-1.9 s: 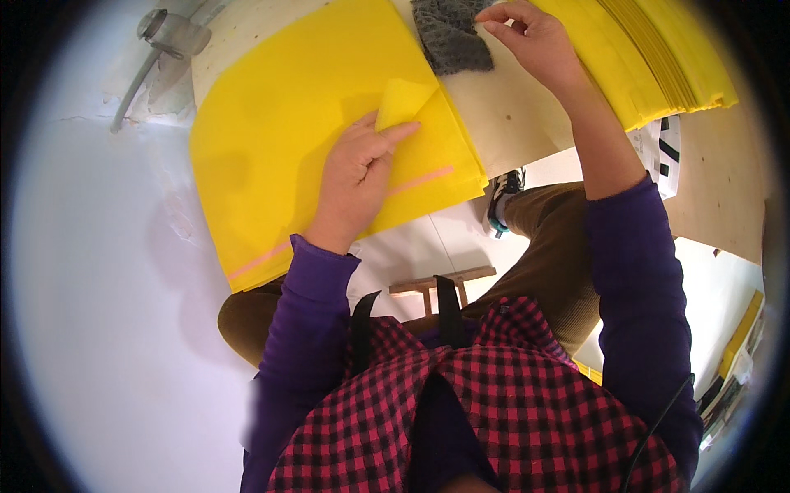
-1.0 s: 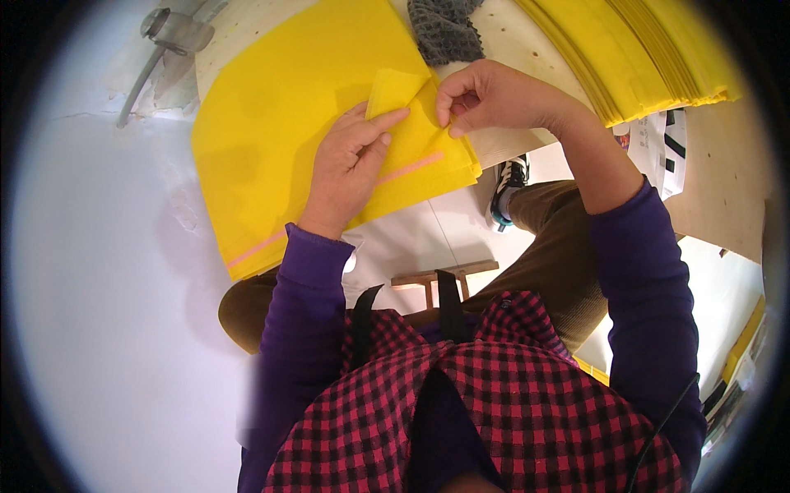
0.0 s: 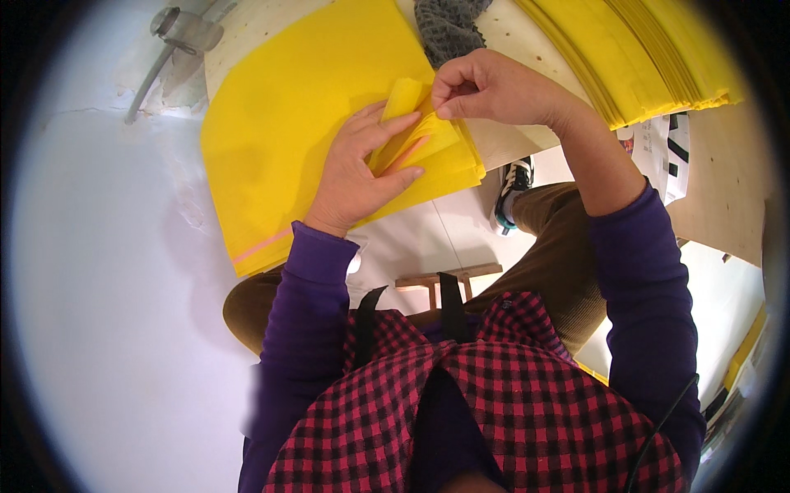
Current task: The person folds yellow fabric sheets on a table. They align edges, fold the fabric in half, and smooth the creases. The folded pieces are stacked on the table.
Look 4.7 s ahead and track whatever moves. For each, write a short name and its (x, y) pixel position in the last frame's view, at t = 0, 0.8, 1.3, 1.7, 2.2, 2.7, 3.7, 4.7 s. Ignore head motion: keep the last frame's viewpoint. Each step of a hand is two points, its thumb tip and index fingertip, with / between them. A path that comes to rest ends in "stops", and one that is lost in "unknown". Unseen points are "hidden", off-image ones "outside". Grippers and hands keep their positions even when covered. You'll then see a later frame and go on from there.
left hand: (414, 169)/(416, 117) (400, 153)/(403, 121) (392, 146)/(395, 127) (391, 144)/(393, 126) (394, 145)/(396, 123) (404, 157)/(399, 123) (402, 153)/(395, 129) (406, 159)/(399, 125)
right hand: (440, 115)/(444, 111) (462, 118)/(473, 114) (464, 137)/(468, 124) (457, 147)/(453, 134) (452, 132)/(454, 121) (440, 115)/(442, 106) (431, 110)/(434, 101) (428, 113)/(432, 102)

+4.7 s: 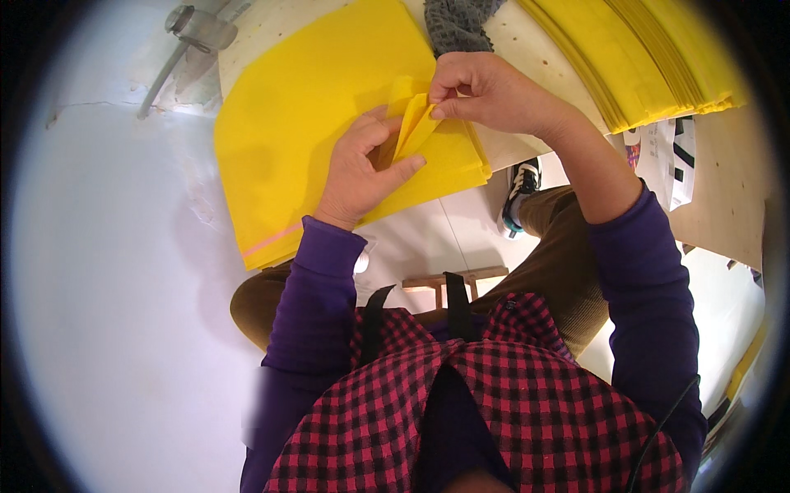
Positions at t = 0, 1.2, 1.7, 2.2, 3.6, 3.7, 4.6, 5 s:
left hand: (415, 159)/(409, 125) (387, 143)/(401, 118) (389, 148)/(411, 138) (393, 146)/(413, 133) (407, 154)/(404, 136) (405, 153)/(403, 137) (419, 165)/(405, 100) (405, 168)/(344, 73)
right hand: (437, 115)/(440, 104) (473, 43)/(475, 31) (492, 36)/(494, 32) (463, 142)/(459, 125) (442, 105)/(441, 97) (443, 103)/(442, 94) (458, 102)/(417, 50) (457, 108)/(418, 89)

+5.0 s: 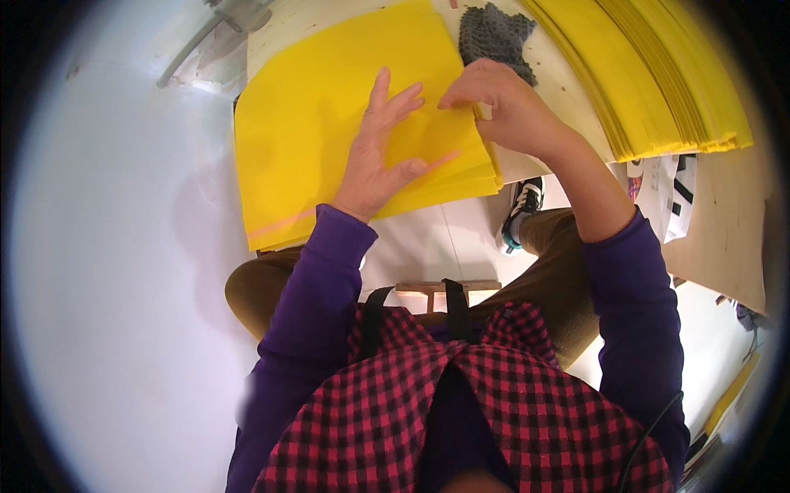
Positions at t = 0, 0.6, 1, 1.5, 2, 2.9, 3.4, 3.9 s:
bunch of yellow fabric sheets with pink stripe: (346, 118) (344, 112) (337, 116) (321, 115) (330, 113) (331, 120) stops
left hand: (429, 168)/(379, 72) (333, 196)/(323, 149) (255, 202)/(253, 190) (246, 188)/(246, 178) (253, 185)/(255, 176) (263, 197)/(260, 181) (244, 186)/(257, 185) (257, 195)/(260, 187)
right hand: (478, 121)/(445, 98) (453, 113)/(451, 107) (465, 96)/(459, 91) (481, 83)/(477, 72) (477, 90)/(473, 80) (472, 98)/(467, 92) (474, 94)/(469, 89) (475, 91)/(470, 87)

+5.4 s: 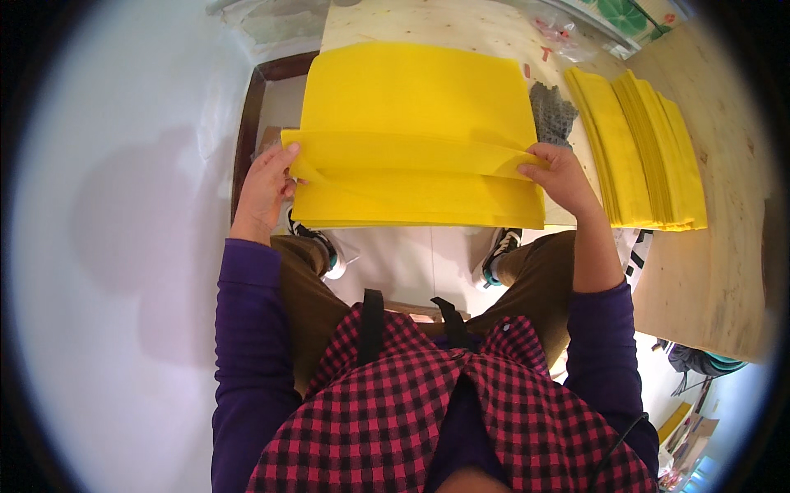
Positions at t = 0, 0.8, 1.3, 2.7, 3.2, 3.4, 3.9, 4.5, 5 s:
bunch of yellow fabric sheets with pink stripe: (416, 126) (424, 121) (425, 117) (425, 118) (422, 120) (421, 121) (424, 120) (428, 119) (431, 117)
right hand: (523, 170)/(522, 164) (540, 180)/(537, 155) (540, 155)/(537, 150) (539, 145)/(533, 142) (539, 136)/(543, 132) (542, 132)/(547, 138) (522, 162)/(520, 145) (526, 161)/(527, 156) (519, 188)/(526, 179)

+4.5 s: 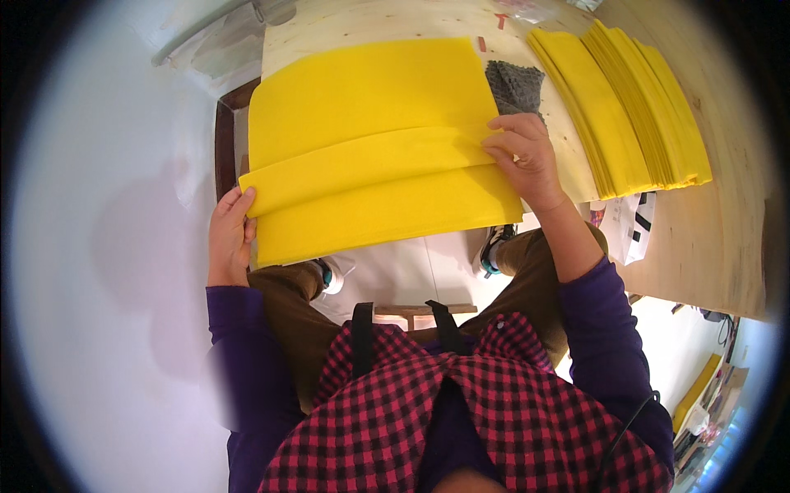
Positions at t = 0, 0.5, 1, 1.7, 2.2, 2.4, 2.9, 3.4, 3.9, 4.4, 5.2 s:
bunch of yellow fabric sheets with pink stripe: (373, 128) (376, 125) (375, 127) (374, 136) (374, 139) (374, 138) (373, 137) (370, 140) (362, 141) (359, 127) (374, 129)
left hand: (250, 187)/(255, 187) (249, 187)/(252, 186) (239, 183)/(251, 183) (225, 179)/(251, 182) (229, 180)/(255, 182) (218, 180)/(252, 183) (226, 182)/(255, 185) (237, 184)/(262, 183) (234, 181)/(263, 184) (209, 184)/(250, 177) (258, 195)/(259, 187)
right hand: (492, 147)/(491, 142) (487, 180)/(492, 169) (480, 192)/(467, 160) (472, 194)/(471, 185) (474, 181)/(473, 173) (473, 167)/(473, 161) (468, 141)/(469, 135) (467, 193)/(463, 183) (471, 178)/(460, 161) (467, 139)/(471, 132) (506, 157)/(501, 118)

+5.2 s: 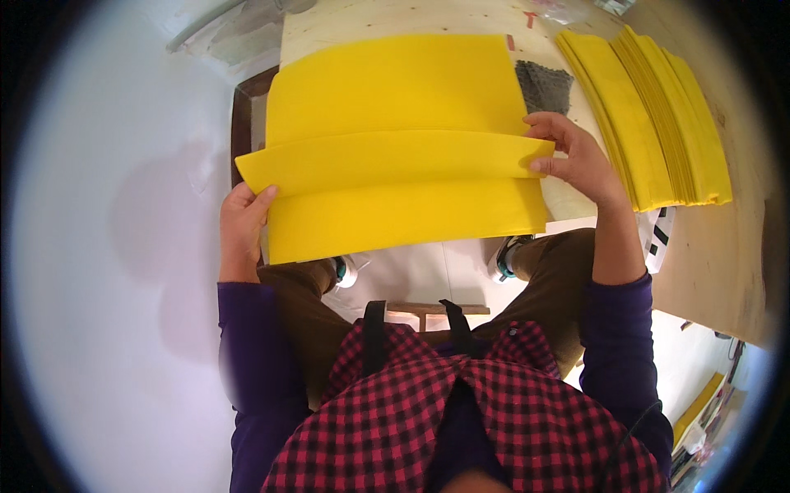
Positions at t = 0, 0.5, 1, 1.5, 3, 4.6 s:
left hand: (273, 187)/(275, 179) (277, 195)/(278, 181) (276, 200)/(281, 174) (282, 200)/(267, 161) (280, 201)/(284, 184) (275, 181)/(278, 176)
right hand: (532, 163)/(529, 122) (509, 194)/(538, 134) (513, 193)/(542, 131) (510, 191)/(535, 121) (522, 159)/(522, 146) (531, 139)/(530, 138)

